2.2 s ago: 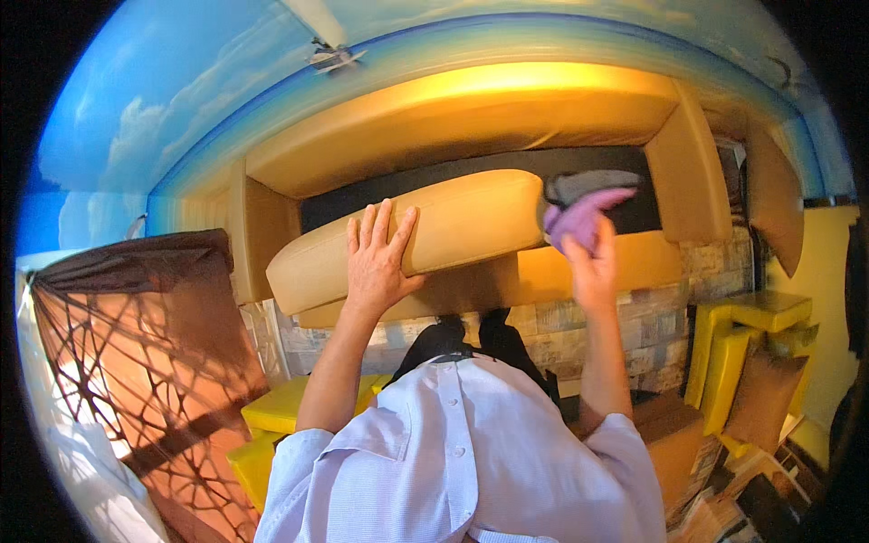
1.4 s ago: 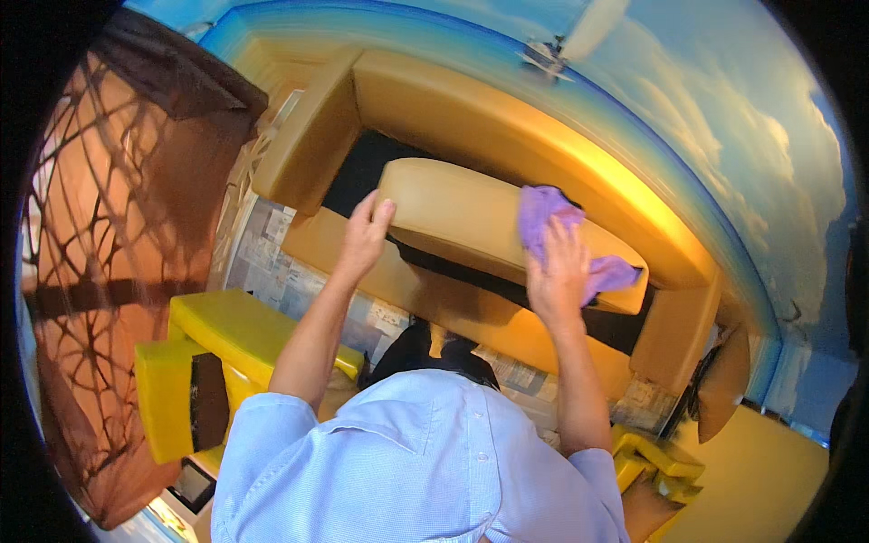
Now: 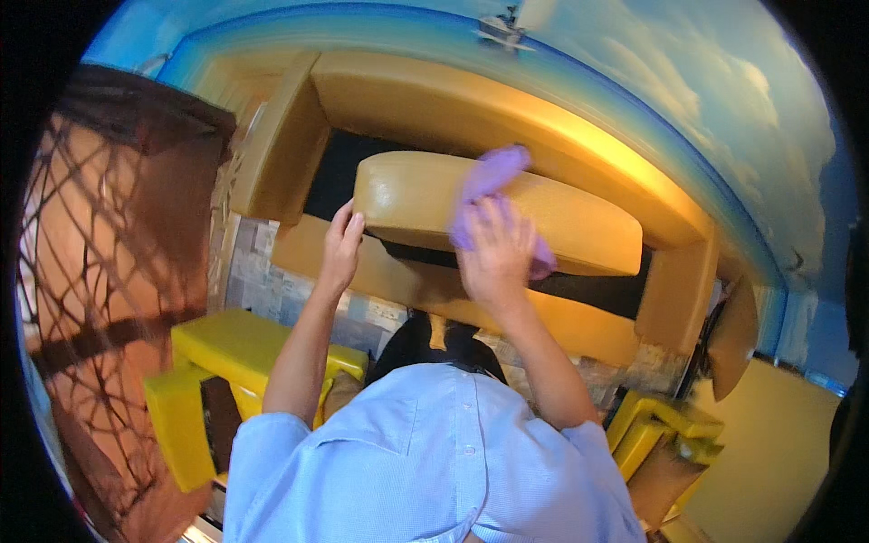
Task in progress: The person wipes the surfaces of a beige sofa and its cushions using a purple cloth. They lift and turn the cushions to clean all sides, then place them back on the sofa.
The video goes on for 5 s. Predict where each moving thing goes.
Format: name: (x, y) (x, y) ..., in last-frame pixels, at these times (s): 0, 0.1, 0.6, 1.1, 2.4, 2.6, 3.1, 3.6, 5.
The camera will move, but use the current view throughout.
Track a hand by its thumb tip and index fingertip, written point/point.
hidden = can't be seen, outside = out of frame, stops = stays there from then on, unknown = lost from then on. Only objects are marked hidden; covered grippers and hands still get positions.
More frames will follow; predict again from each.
purple and gray cloth: (492, 204) (425, 201) (531, 217) (623, 248) (633, 281) (585, 260) (599, 273) (581, 263) (580, 251)
beige sofa seat cushion: (496, 214) (498, 217) (480, 228) (454, 238) (530, 272) (526, 281) (520, 290) (500, 285) (477, 270)
left hand: (356, 213)/(357, 200) (350, 220)/(353, 207) (324, 229)/(325, 215) (303, 249)/(295, 226) (509, 278)/(511, 232) (503, 293)/(499, 246) (501, 309)/(501, 263) (519, 319)/(517, 292) (533, 323)/(548, 285)
right hand: (463, 246)/(469, 208) (404, 250)/(403, 211) (541, 256)/(546, 240) (617, 275)/(623, 250) (627, 308)/(617, 283) (582, 267)/(573, 251) (597, 294)/(589, 284) (585, 284)/(582, 267) (585, 269)/(589, 252)

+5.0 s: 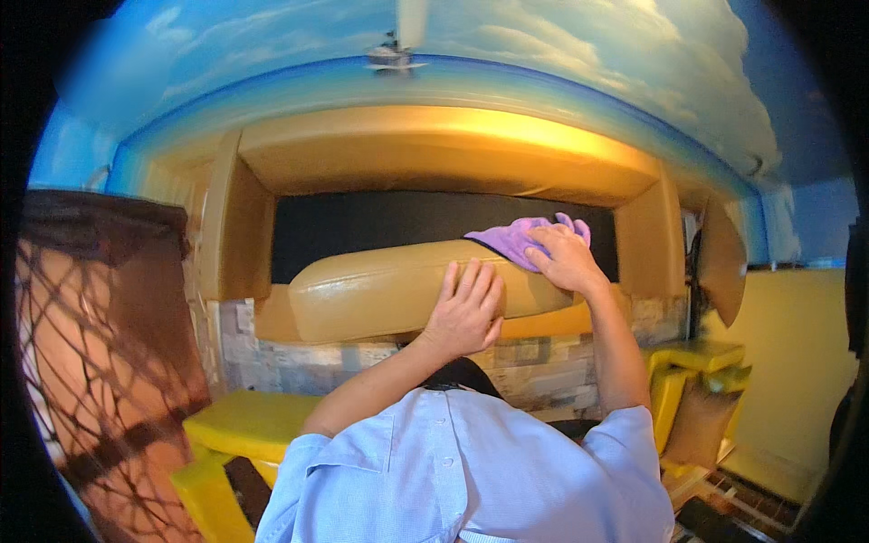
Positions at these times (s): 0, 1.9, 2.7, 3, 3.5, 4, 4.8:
purple and gray cloth: (523, 238) (391, 251) (551, 237) (515, 247) (519, 310) (628, 292) (671, 283)
beige sofa seat cushion: (428, 288) (457, 199) (459, 232) (487, 224) (528, 259) (546, 289) (578, 306)
left hand: (498, 321)/(498, 280) (350, 186)/(334, 167) (347, 273)/(350, 220) (386, 269)/(393, 204) (501, 265)/(516, 217) (598, 256)/(616, 234) (664, 221)/(653, 238)
right hand: (532, 253)/(533, 235) (353, 255)/(359, 250) (571, 216)/(561, 214) (497, 239)/(498, 234) (470, 306)/(499, 300) (576, 288)/(607, 278) (629, 256)/(655, 250)

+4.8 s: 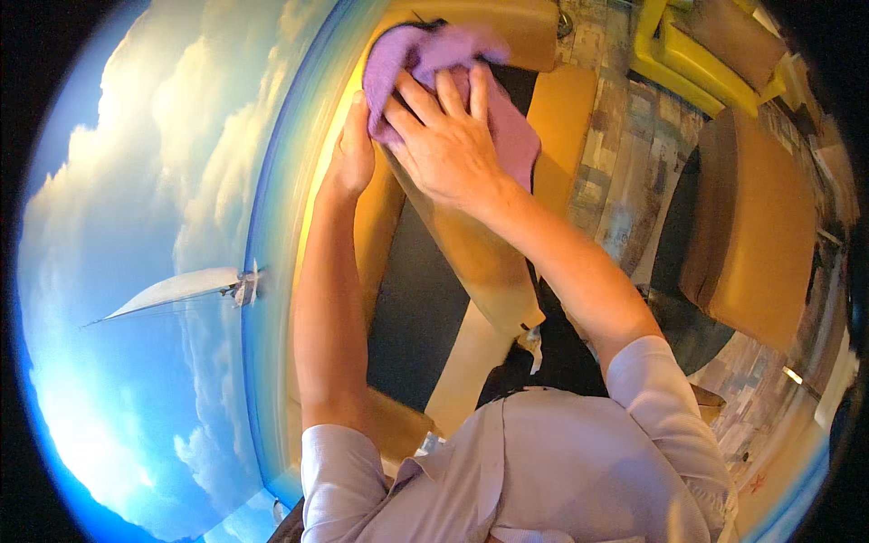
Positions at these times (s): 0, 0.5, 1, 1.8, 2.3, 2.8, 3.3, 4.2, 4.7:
purple and gray cloth: (448, 81) (485, 228) (480, 269) (525, 310) (498, 337) (523, 338) (506, 292) (522, 168) (382, 338)
beige sofa seat cushion: (462, 217) (441, 158) (424, 185) (438, 224) (425, 225) (420, 261) (398, 322) (428, 292) (423, 330)
left hand: (355, 96)/(401, 90) (390, 80)/(388, 72) (362, 93)/(362, 87) (334, 126)/(330, 121) (313, 168)/(316, 153) (338, 344)/(327, 289) (354, 310)/(303, 304) (425, 335)/(357, 302) (428, 439)/(359, 423)
right hand: (396, 151)/(390, 113) (469, 297)/(461, 282) (470, 305)/(450, 285) (501, 318)/(526, 306) (519, 302)/(502, 303) (522, 313)/(515, 313) (533, 278)/(517, 269) (525, 202)/(511, 178) (407, 374)/(400, 358)

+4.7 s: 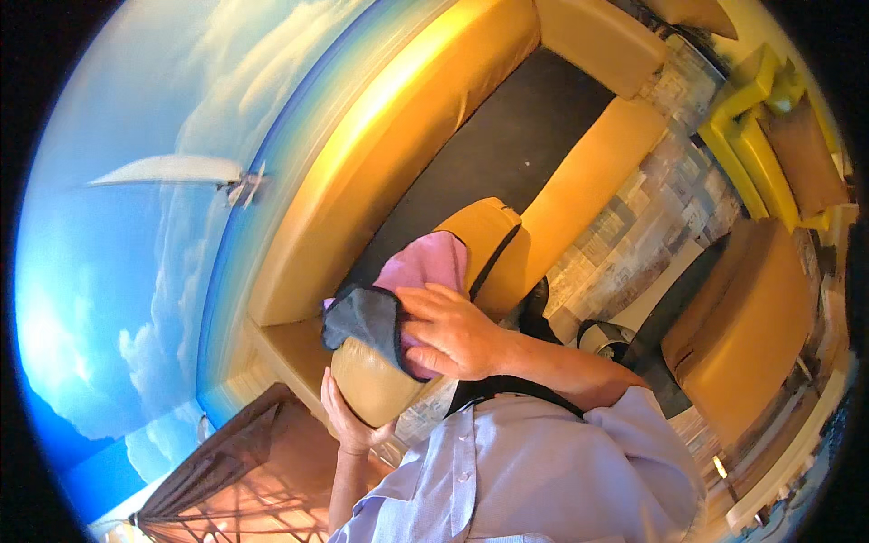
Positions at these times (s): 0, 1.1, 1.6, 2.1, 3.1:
purple and gray cloth: (396, 299) (394, 286) (314, 377) (410, 248) (461, 305)
beige sofa seat cushion: (428, 299) (359, 386) (346, 396) (395, 335) (395, 332)
left hand: (395, 411)/(330, 376) (352, 445)/(300, 416) (373, 414)/(316, 381) (433, 354)/(376, 302) (421, 368)/(403, 387)
right hand: (412, 348)/(407, 326) (407, 308)/(415, 308) (335, 390)/(315, 363) (439, 239)/(422, 222) (490, 323)/(475, 308)

